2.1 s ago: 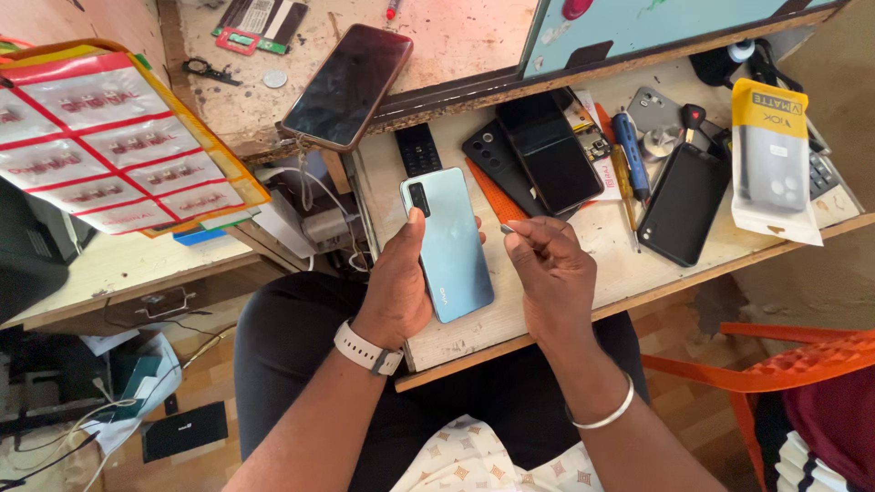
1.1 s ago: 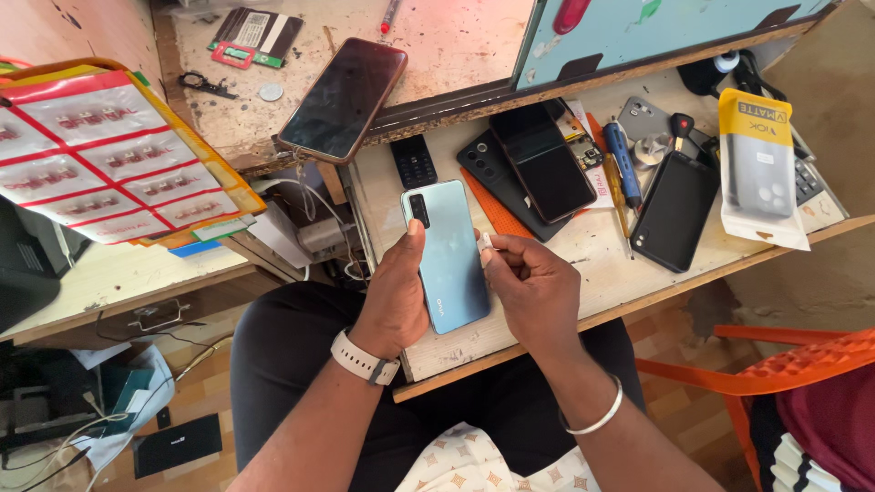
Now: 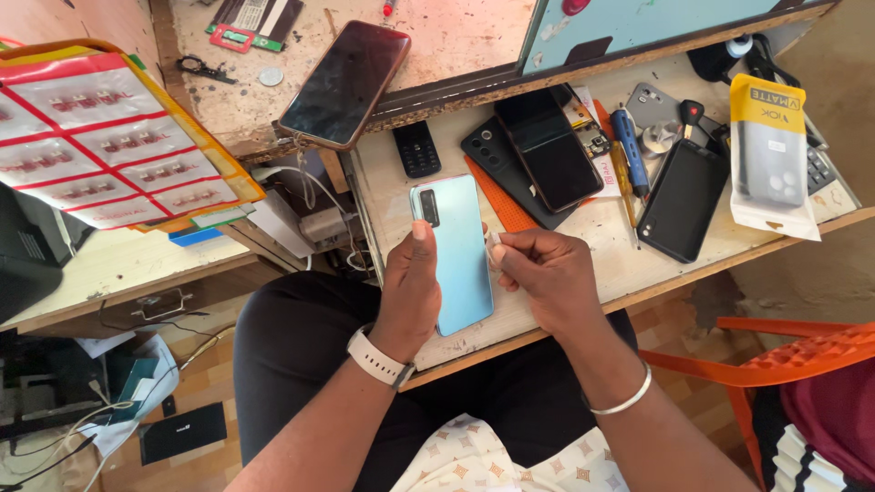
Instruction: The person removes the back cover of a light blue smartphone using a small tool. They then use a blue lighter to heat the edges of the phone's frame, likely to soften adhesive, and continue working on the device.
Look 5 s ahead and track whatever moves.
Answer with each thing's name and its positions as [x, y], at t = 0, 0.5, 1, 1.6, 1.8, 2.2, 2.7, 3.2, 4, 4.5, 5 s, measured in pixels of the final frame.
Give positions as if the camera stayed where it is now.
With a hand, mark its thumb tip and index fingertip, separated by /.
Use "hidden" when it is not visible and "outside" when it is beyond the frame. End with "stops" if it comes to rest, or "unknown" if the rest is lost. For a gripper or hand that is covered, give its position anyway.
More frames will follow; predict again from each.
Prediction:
small metal pry blade: [492, 239] [493, 242] [483, 249] [490, 248] [490, 247] [508, 218] [494, 177] [493, 180] [487, 180] [488, 185] [501, 182]
left hand: [420, 227]/[480, 233] [419, 228]/[479, 233] [413, 226]/[466, 231] [402, 222]/[470, 227] [395, 218]/[467, 219] [402, 214]/[466, 217] [421, 229]/[478, 229] [420, 229]/[478, 229] [435, 248]/[460, 271] [446, 246]/[479, 255] [435, 224]/[490, 237]
right hand: [497, 250]/[492, 243] [493, 254]/[496, 245] [487, 258]/[488, 254] [496, 259]/[494, 253] [498, 258]/[494, 251] [515, 231]/[511, 223] [497, 189]/[494, 181] [492, 191]/[492, 187] [486, 189]/[491, 193] [491, 196]/[496, 199] [509, 192]/[513, 191]

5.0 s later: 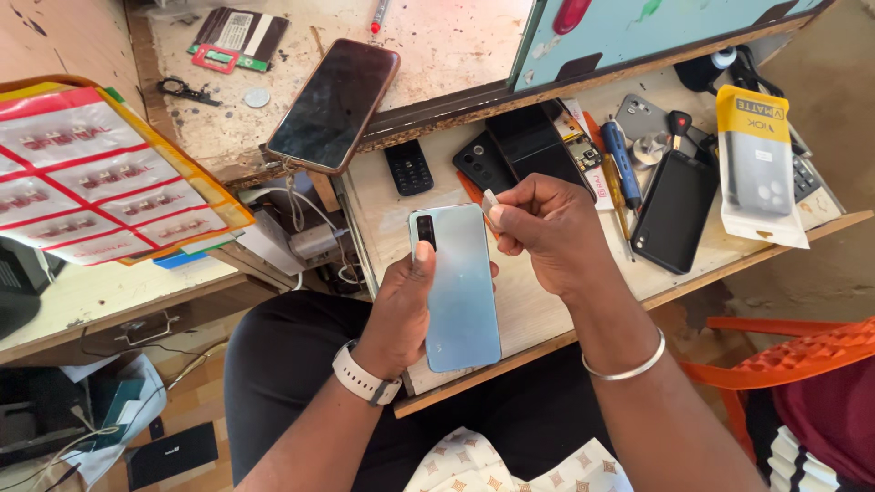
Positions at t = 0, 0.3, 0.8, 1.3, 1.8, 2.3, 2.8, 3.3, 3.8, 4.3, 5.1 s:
light blue smartphone: [457, 287] [456, 285] [455, 293] [454, 291] [454, 292] [459, 301] [462, 310] stops
small metal pry blade: [488, 200] [490, 195] [473, 210] [467, 207] [466, 210] [476, 217] [485, 224] [481, 228] [492, 231] [507, 238] [513, 240]
left hand: [423, 246]/[479, 256] [414, 236]/[478, 241] [421, 241]/[483, 245] [422, 240]/[484, 245] [422, 241]/[483, 246] [441, 250]/[492, 268] [441, 252]/[501, 275] [435, 247]/[494, 271] [438, 249]/[502, 274] stops
right hand: [497, 209]/[501, 208] [499, 206]/[500, 203] [482, 216]/[479, 201] [479, 213]/[475, 203] [478, 215]/[476, 206] [491, 224]/[484, 218] [497, 228]/[486, 225] [490, 235]/[490, 223] [506, 236]/[495, 232] [520, 243]/[511, 238] [527, 243]/[522, 242]

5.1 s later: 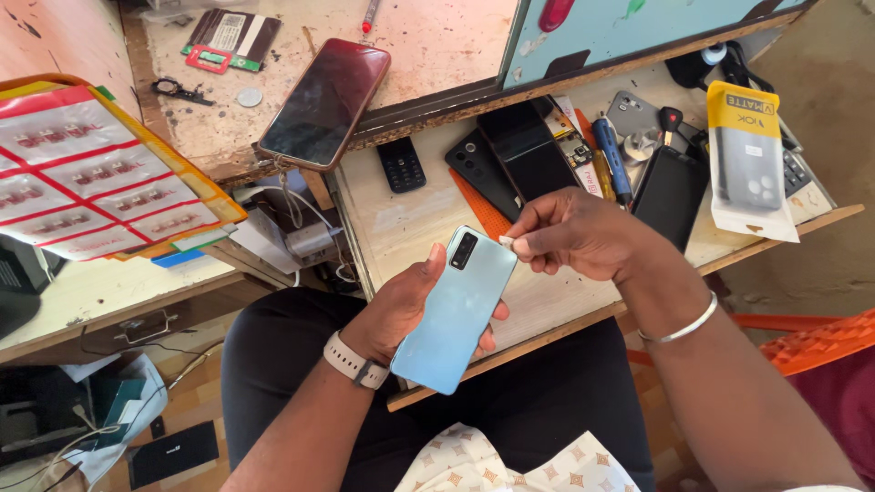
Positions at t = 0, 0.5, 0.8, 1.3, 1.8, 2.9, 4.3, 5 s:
small metal pry blade: [506, 241] [505, 238] [501, 223] [497, 191] [501, 191] [501, 203] [484, 245] hidden
left hand: [431, 245]/[497, 272] [429, 244]/[496, 263] [428, 241]/[492, 258] [492, 241]/[453, 171] [525, 261]/[489, 199] [521, 261]/[476, 198] [471, 217]/[444, 229] [389, 205]/[405, 225]
right hand: [519, 244]/[515, 242] [518, 248]/[512, 240] [515, 228]/[512, 226] [510, 204]/[505, 200] [517, 194]/[520, 198] [518, 208]/[517, 208] [488, 253]/[501, 250] [460, 287]/[476, 238]

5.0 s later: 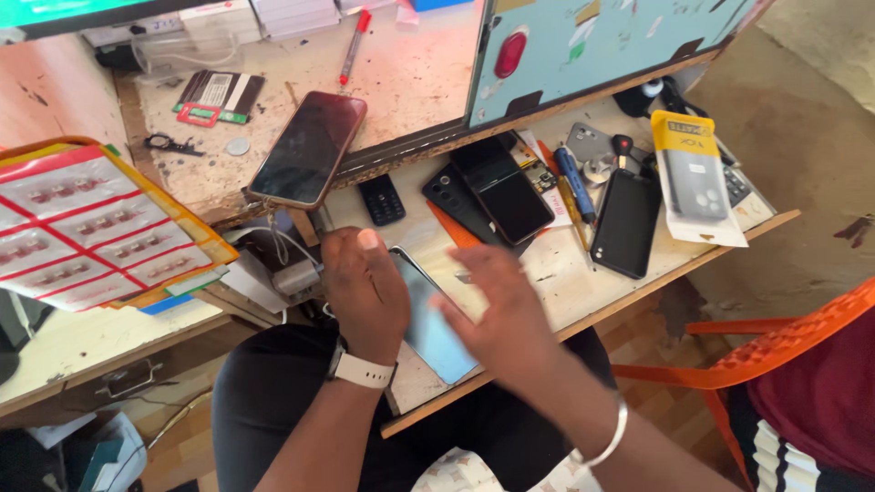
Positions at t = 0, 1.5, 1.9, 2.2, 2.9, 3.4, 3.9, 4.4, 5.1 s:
light blue smartphone: [429, 317] [419, 309] [416, 309] [416, 314] [420, 319] [421, 314] [409, 315] [408, 309] [403, 304]
left hand: [369, 235]/[384, 253] [343, 250]/[427, 247] [345, 250]/[415, 253] [352, 261]/[424, 259] [360, 255]/[432, 260] [354, 254]/[425, 255] [339, 246]/[414, 248] [337, 252]/[413, 250] [323, 243]/[404, 247]
right hand: [439, 306]/[450, 260] [431, 284]/[446, 276] [423, 323]/[440, 276] [420, 334]/[454, 294] [429, 334]/[465, 304] [426, 350]/[467, 308] [423, 332]/[460, 301] [434, 350]/[466, 314] [420, 349]/[457, 295]

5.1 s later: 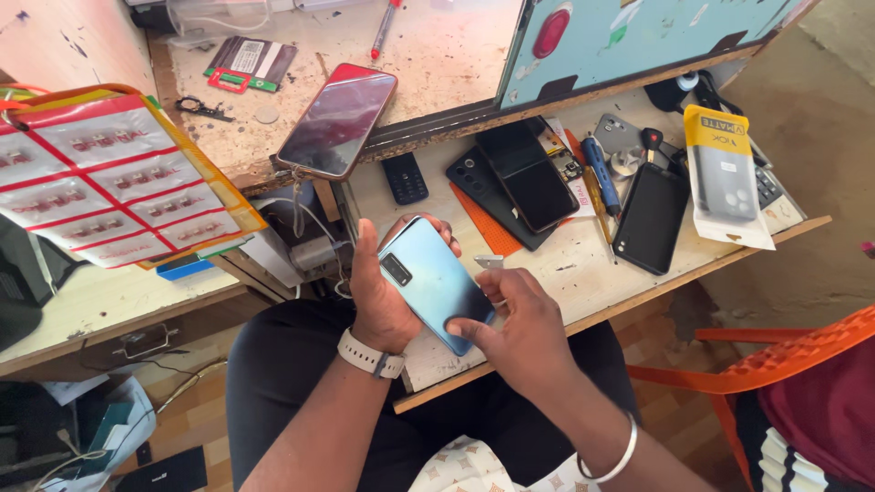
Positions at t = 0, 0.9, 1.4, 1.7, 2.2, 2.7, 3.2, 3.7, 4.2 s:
light blue smartphone: [436, 284] [458, 299] [466, 308] [475, 311] [471, 294] [464, 286] [463, 280] [470, 280] [474, 287]
light blue phone back cover: [436, 284] [459, 316] [471, 332] [482, 334] [481, 335] [493, 335] [483, 305] [480, 322] [501, 352]
left hand: [354, 219]/[434, 229] [402, 245]/[482, 248] [433, 250]/[499, 266] [441, 249]/[511, 268] [424, 231]/[495, 246] [406, 212]/[475, 230] [410, 215]/[478, 234] [422, 235]/[489, 252] [408, 240]/[505, 251]
right hand: [442, 333]/[482, 281] [452, 291]/[470, 255] [475, 307]/[486, 290] [486, 317]/[502, 302] [500, 326]/[492, 317] [527, 343]/[542, 338] [484, 329]/[481, 267] [479, 309]/[502, 297] [506, 347]/[515, 328]

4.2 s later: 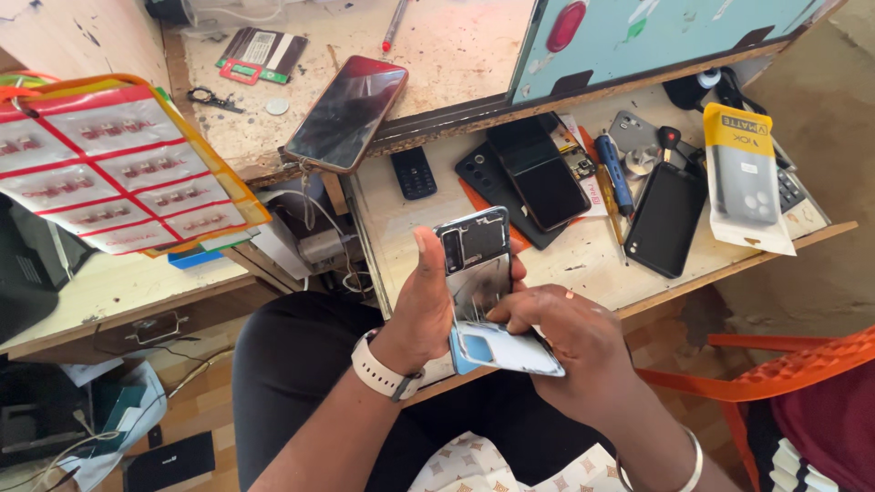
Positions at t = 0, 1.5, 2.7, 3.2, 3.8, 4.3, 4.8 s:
light blue smartphone: [479, 284] [383, 324] [422, 319] [428, 316] [433, 312] stops
light blue phone back cover: [503, 350] [475, 264] stops
blue pen-shaped electric screwdriver: [614, 172] [614, 172] [611, 160] [655, 198] [541, 241] stops
left hand: [412, 235]/[511, 248] [294, 258]/[408, 268] [367, 250]/[447, 270] [370, 238]/[448, 262] [396, 241]/[465, 238] [402, 239]/[464, 227] [409, 243]/[464, 232]
right hand: [510, 345]/[519, 326] [459, 287]/[486, 242] [600, 206]/[624, 182] [609, 212]/[612, 204] [530, 254]/[526, 232] stops

